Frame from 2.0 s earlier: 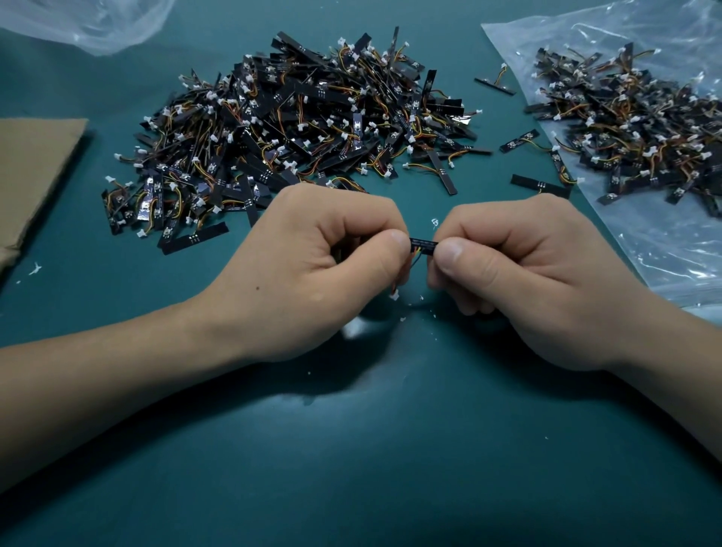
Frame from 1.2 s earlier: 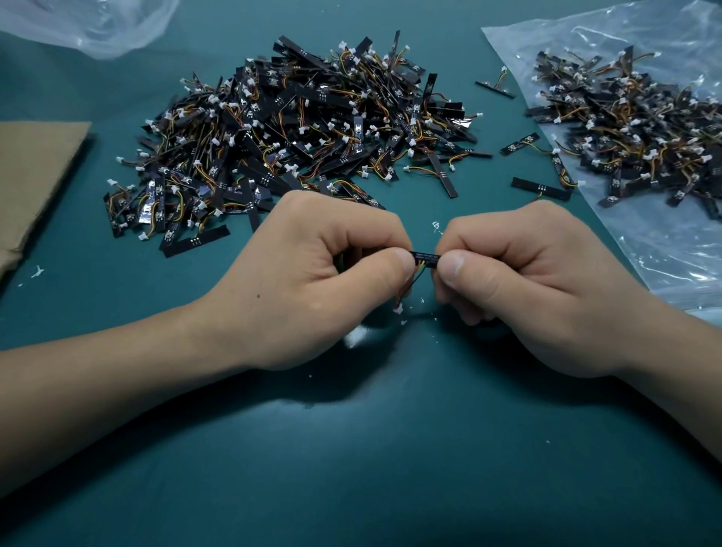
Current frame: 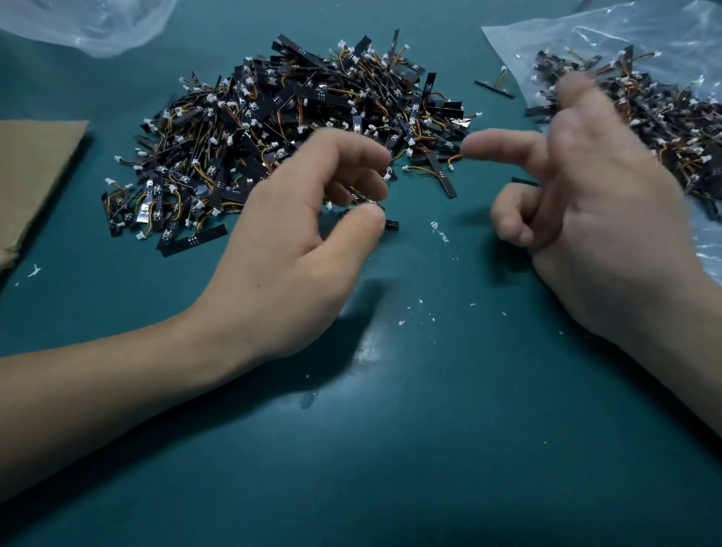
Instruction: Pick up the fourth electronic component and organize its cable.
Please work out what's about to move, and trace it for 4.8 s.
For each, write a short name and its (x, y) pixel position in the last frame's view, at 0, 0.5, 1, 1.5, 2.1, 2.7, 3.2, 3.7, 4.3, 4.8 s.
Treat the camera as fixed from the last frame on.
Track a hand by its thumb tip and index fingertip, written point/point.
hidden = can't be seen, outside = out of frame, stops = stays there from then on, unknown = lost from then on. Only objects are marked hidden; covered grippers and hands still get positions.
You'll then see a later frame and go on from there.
black circuit strip with orange wires and white plug: (387, 224) (397, 228) (409, 238) (415, 270) (431, 257) (424, 275) (421, 266) (428, 255) (422, 240) (429, 247)
left hand: (371, 203)/(393, 166) (360, 239)/(407, 215) (395, 231)/(397, 212) (409, 233)/(404, 224) (419, 215)/(410, 236) (422, 242)/(399, 291) (414, 230)/(391, 281) (412, 246)/(411, 294) (395, 234)/(406, 281) (407, 241)/(409, 290)
right hand: (558, 116)/(560, 69) (427, 233)/(419, 221) (423, 227)/(425, 248) (427, 255)/(442, 278) (455, 239)/(473, 288) (434, 261)/(479, 299) (432, 254)/(472, 293) (438, 241)/(457, 292) (443, 224)/(441, 279) (444, 235)/(450, 295)

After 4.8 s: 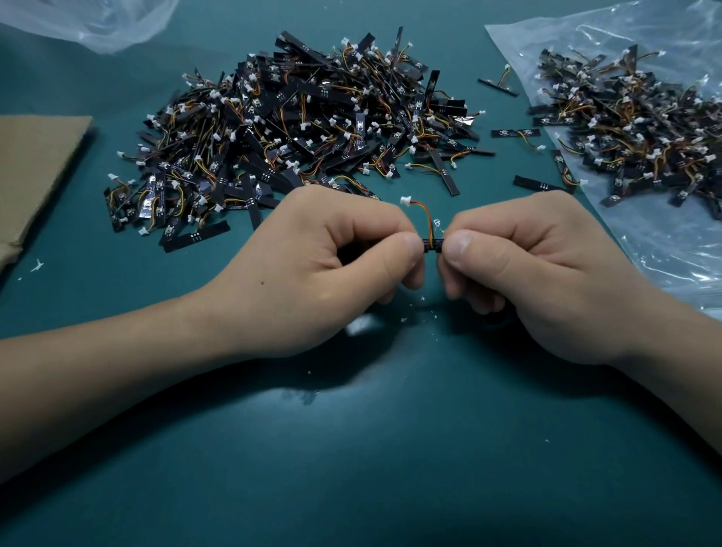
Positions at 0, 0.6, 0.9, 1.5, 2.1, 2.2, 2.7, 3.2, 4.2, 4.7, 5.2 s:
black circuit strip with orange wires and white plug: (432, 245) (430, 248) (430, 248) (426, 250) (429, 246) (429, 249) (427, 245) (424, 236) (422, 240) (430, 262) hidden
left hand: (410, 238)/(411, 287) (412, 242)/(412, 287) (407, 244)/(418, 284) (405, 244)/(412, 287) (408, 246)/(418, 285) (409, 245)/(417, 282) (404, 241)/(413, 282) (399, 237)/(411, 272) (398, 238)/(404, 279) (403, 233)/(403, 277) (411, 276)/(411, 230)
right hand: (447, 232)/(452, 292) (435, 245)/(449, 297) (438, 246)/(449, 298) (448, 244)/(447, 298) (448, 242)/(456, 296) (439, 247)/(462, 296) (444, 239)/(444, 291) (438, 231)/(434, 282) (431, 241)/(430, 288) (444, 271)/(491, 307) (434, 219)/(413, 223)

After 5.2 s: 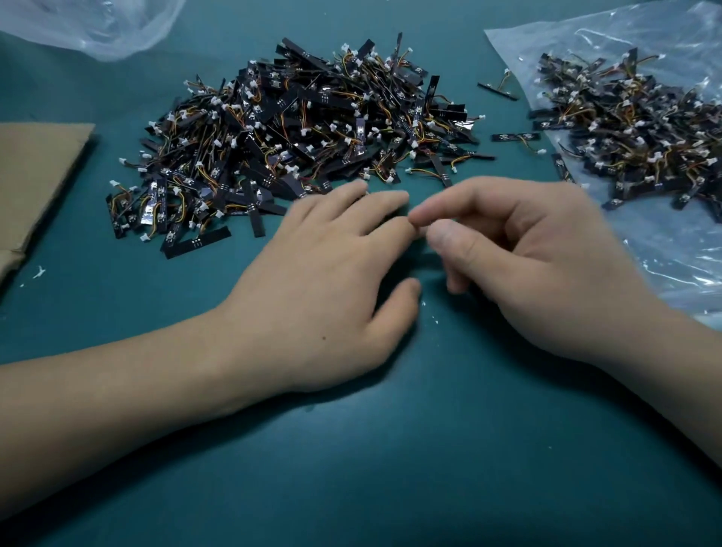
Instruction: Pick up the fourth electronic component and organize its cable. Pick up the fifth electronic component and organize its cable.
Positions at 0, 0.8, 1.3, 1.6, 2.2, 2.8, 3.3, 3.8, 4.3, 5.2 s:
black circuit strip with orange wires and white plug: hidden (418, 253) (422, 233) (418, 237) (428, 236) (431, 244) (432, 245) (431, 246) (430, 245) (437, 262)
left hand: (412, 282)/(413, 235) (411, 255)/(412, 236) (409, 226)/(417, 221) (394, 222)/(390, 231) (403, 226)/(408, 278) (406, 240)/(407, 285) (410, 247)/(410, 285) (409, 242)/(414, 283) (408, 241)/(411, 285) (418, 250)/(417, 290)
right hand: (435, 225)/(414, 229) (412, 267)/(414, 271) (422, 249)/(423, 266) (430, 243)/(430, 275) (442, 240)/(443, 277) (440, 238)/(442, 278) (442, 238)/(461, 288) (438, 243)/(461, 289) (441, 246)/(454, 289) (454, 253)/(469, 298)

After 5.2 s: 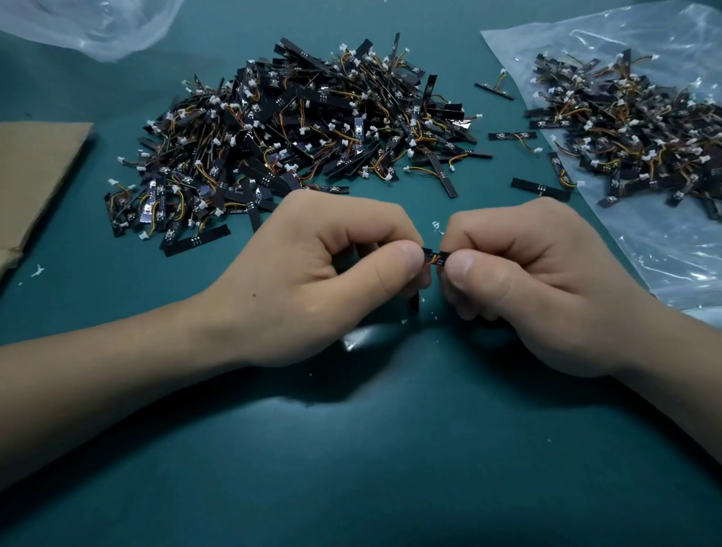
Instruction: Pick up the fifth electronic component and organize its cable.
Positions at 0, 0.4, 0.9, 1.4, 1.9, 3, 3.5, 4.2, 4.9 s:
black circuit strip with orange wires and white plug: (435, 257) (436, 262) (439, 260) (430, 256) (434, 235) hidden hidden hidden hidden
black circuit strip with orange wires and white plug: (414, 301) (414, 301) (414, 301) (414, 301) (414, 301) (428, 225) (426, 216) (415, 282) (426, 250)
left hand: (417, 245)/(416, 284) (416, 241)/(408, 292) (417, 246)/(410, 293) (404, 236)/(408, 294) (374, 195)/(414, 203) (413, 210)/(405, 219) (405, 227)/(414, 211) (420, 232)/(375, 285) (398, 240)/(401, 282)
right hand: (453, 248)/(467, 293) (453, 256)/(463, 297) (458, 249)/(456, 294) (443, 246)/(446, 288) (447, 241)/(500, 284) (424, 233)/(430, 257) (437, 222)/(459, 264) (411, 279)/(461, 310) (439, 246)/(461, 291)

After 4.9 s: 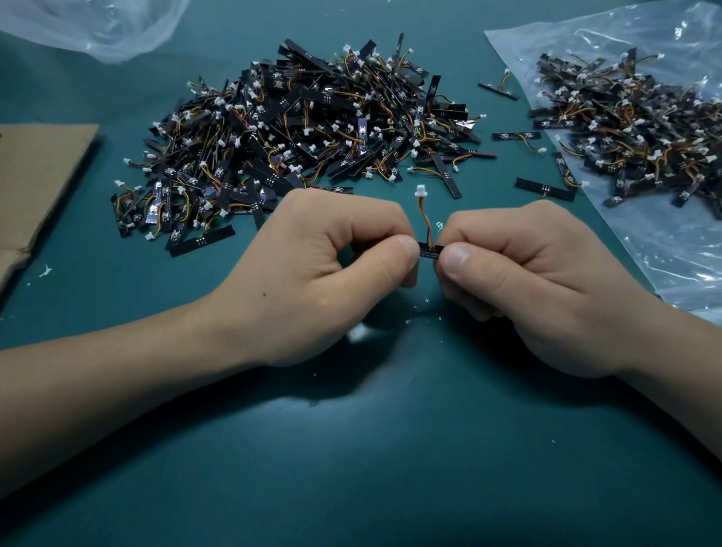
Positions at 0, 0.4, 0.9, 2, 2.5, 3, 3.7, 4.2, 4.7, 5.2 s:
black circuit strip with orange wires and white plug: hidden hidden hidden hidden hidden hidden hidden (406, 255) (425, 220) (422, 211)
left hand: (402, 241)/(405, 283) (407, 241)/(410, 277) (409, 231)/(412, 267) (414, 232)/(416, 272) (403, 225)/(397, 273) (413, 234)/(408, 277) (351, 266)/(416, 236) (381, 238)/(410, 214) (401, 217)/(408, 209) (399, 213)/(404, 210)
right hand: (443, 246)/(466, 292) (452, 241)/(454, 285) (447, 235)/(447, 286) (435, 236)/(428, 285) (434, 239)/(436, 289) (448, 246)/(482, 293) (428, 236)/(414, 226) (417, 256)/(417, 243) (423, 237)/(434, 237) (435, 216)/(437, 220)

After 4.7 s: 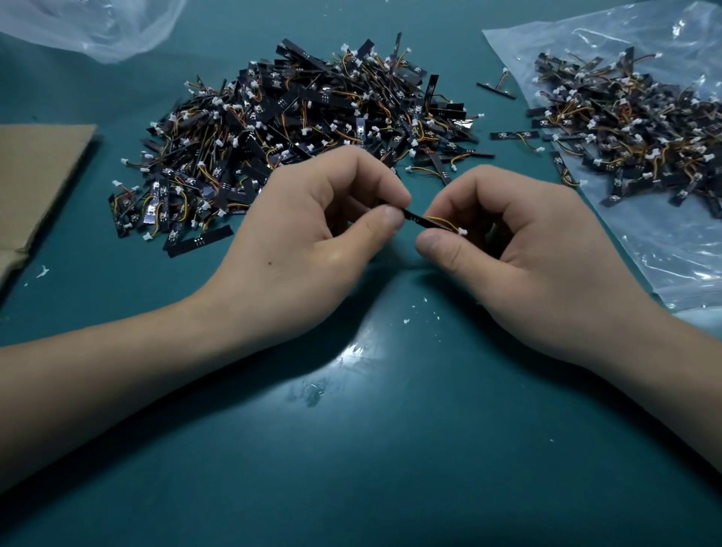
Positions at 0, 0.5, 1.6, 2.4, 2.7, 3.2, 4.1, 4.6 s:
black circuit strip with orange wires and white plug: (422, 220) (419, 211) (419, 204) (427, 229) (428, 235) (430, 241) (431, 253) (424, 255)
left hand: (399, 216)/(406, 208) (397, 213)/(401, 210) (403, 213)/(416, 241) (405, 231)/(418, 255) (404, 231)/(412, 261) (407, 241)/(411, 273) (416, 238)/(415, 275) (403, 241)/(388, 293)
right hand: (421, 237)/(432, 237) (432, 215)/(434, 220) (419, 241)/(429, 246) (441, 231)/(454, 266) (439, 231)/(455, 273) (444, 235)/(463, 286) (441, 244)/(460, 299) (441, 238)/(453, 290)

